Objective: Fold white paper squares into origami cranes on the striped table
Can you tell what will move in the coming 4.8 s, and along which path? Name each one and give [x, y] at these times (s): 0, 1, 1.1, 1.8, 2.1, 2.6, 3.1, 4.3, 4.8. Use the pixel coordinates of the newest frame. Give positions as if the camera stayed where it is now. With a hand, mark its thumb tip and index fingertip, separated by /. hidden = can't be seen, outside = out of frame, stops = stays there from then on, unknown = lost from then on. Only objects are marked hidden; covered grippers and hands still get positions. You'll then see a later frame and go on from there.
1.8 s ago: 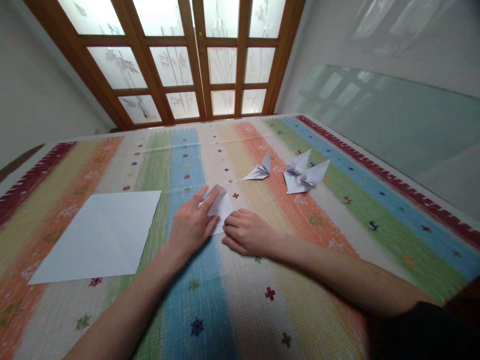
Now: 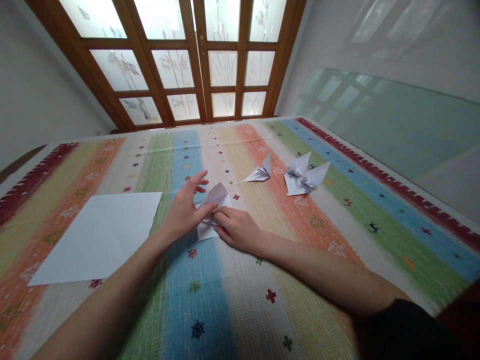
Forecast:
partly folded white paper crane: [214, 207] [226, 202] [225, 201] [212, 213] [213, 211] [213, 222] [209, 222] [207, 226] [211, 228]
left hand: [212, 201]/[208, 172] [220, 202]/[217, 211] [218, 200]/[215, 207] [212, 211]/[214, 195] [215, 213]/[216, 195] [212, 210]/[216, 197] [206, 207]/[209, 189] [197, 193]/[211, 199] [207, 200]/[208, 186]
right hand: [215, 227]/[212, 222] [207, 225]/[209, 220] [207, 224]/[207, 216] [217, 217]/[212, 209] [216, 216]/[214, 209] [216, 198]/[219, 185] [216, 187]/[220, 188] [214, 186]/[213, 194] [211, 188]/[208, 194]

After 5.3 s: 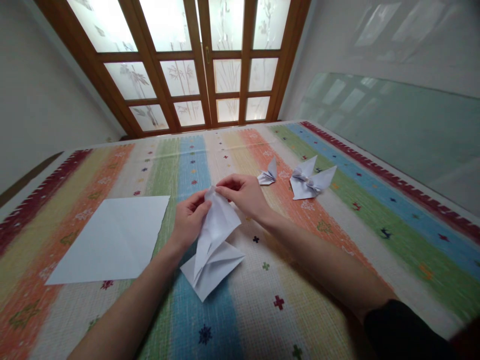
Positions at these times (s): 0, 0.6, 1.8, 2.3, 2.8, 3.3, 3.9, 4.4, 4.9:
partly folded white paper crane: [214, 243] [228, 248] [219, 256] [225, 256] [223, 254] [225, 253] [227, 252] [231, 251] [226, 248]
left hand: [213, 201]/[215, 193] [212, 197]/[210, 198] [216, 200]/[214, 201] [217, 203]/[215, 201] [213, 200]/[213, 195] [214, 201]/[212, 191] [213, 203]/[220, 194] [219, 207]/[222, 196] [217, 203]/[218, 206]

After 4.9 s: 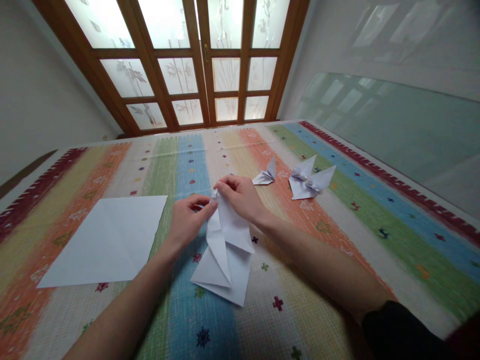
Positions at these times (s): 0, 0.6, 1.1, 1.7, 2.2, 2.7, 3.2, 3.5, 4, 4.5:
partly folded white paper crane: [225, 249] [226, 241] [226, 242] [223, 244] [217, 245] [228, 239] [232, 236] [232, 232] [224, 226] [222, 225]
left hand: [216, 203]/[216, 206] [213, 205]/[214, 209] [213, 204]/[214, 206] [214, 205]/[214, 207] [215, 204]/[215, 207] [217, 208]/[214, 216] [219, 211]/[215, 222] [219, 212]/[219, 219] [215, 210]/[219, 203] [211, 209]/[217, 213]
right hand: [216, 184]/[214, 193] [216, 184]/[216, 193] [211, 194]/[213, 195] [212, 189]/[212, 194] [218, 185]/[219, 192] [214, 187]/[216, 195] [218, 183]/[220, 191] [220, 181]/[222, 190] [214, 191]/[215, 197] [243, 214]/[231, 201]

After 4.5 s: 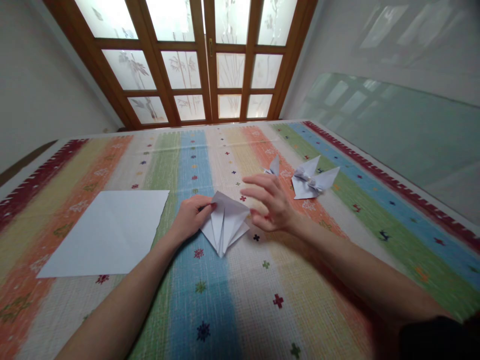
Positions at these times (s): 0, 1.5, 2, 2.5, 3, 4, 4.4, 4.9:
partly folded white paper crane: [224, 222] [216, 209] [225, 209] [225, 208] [224, 207] [228, 210] [234, 222] [232, 228]
left hand: [214, 206]/[219, 210] [213, 241]/[218, 232] [216, 240]/[216, 235] [218, 238]/[223, 229] [218, 237]/[224, 228] [216, 217]/[216, 202] [225, 188]/[226, 193] [224, 189]/[225, 189]
right hand: [247, 211]/[236, 198] [219, 217]/[220, 217] [235, 221]/[236, 190] [234, 215]/[230, 192] [225, 212]/[223, 190] [229, 206]/[224, 196] [229, 214]/[228, 204] [231, 224]/[228, 212]

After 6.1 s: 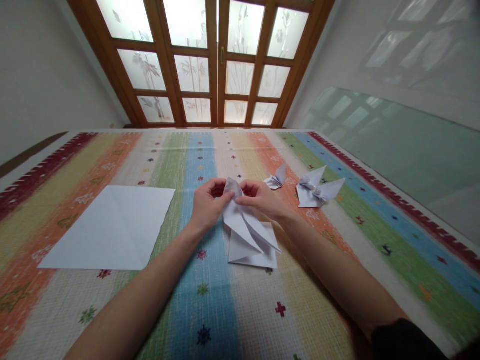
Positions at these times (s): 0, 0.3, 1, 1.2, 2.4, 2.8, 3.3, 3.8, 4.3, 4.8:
partly folded white paper crane: [247, 230] [239, 234] [234, 237] [236, 237] [234, 245] [239, 243] [238, 240] stops
left hand: [236, 192]/[231, 187] [237, 191]/[231, 187] [239, 188]/[232, 188] [234, 186]/[236, 191] [231, 187]/[230, 195] [233, 187]/[230, 195] [232, 187]/[234, 190] [231, 186]/[233, 188] [226, 184]/[231, 192] [232, 186]/[227, 194]
right hand: [235, 201]/[237, 196] [240, 186]/[241, 192] [234, 192]/[237, 189] [236, 188]/[235, 185] [229, 196]/[236, 191] [231, 191]/[237, 190] [230, 192]/[235, 192] [229, 191]/[233, 194] [229, 192]/[234, 195] [232, 187]/[235, 191]

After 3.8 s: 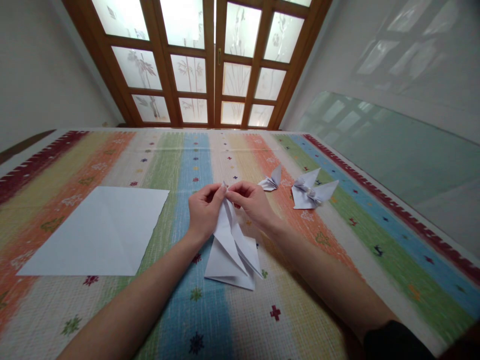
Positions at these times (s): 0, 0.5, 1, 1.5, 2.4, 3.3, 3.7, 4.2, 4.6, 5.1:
partly folded white paper crane: [233, 244] [233, 243] [235, 243] [236, 246] [232, 252] [229, 254] [225, 255] [227, 257] stops
left hand: [226, 187]/[228, 189] [220, 186]/[225, 194] [227, 188]/[222, 195] [226, 188]/[222, 196] [229, 190]/[223, 198] [236, 196]/[232, 202] [236, 197]/[232, 204] [236, 197]/[230, 204] [237, 197]/[230, 206] [230, 194]/[229, 203]

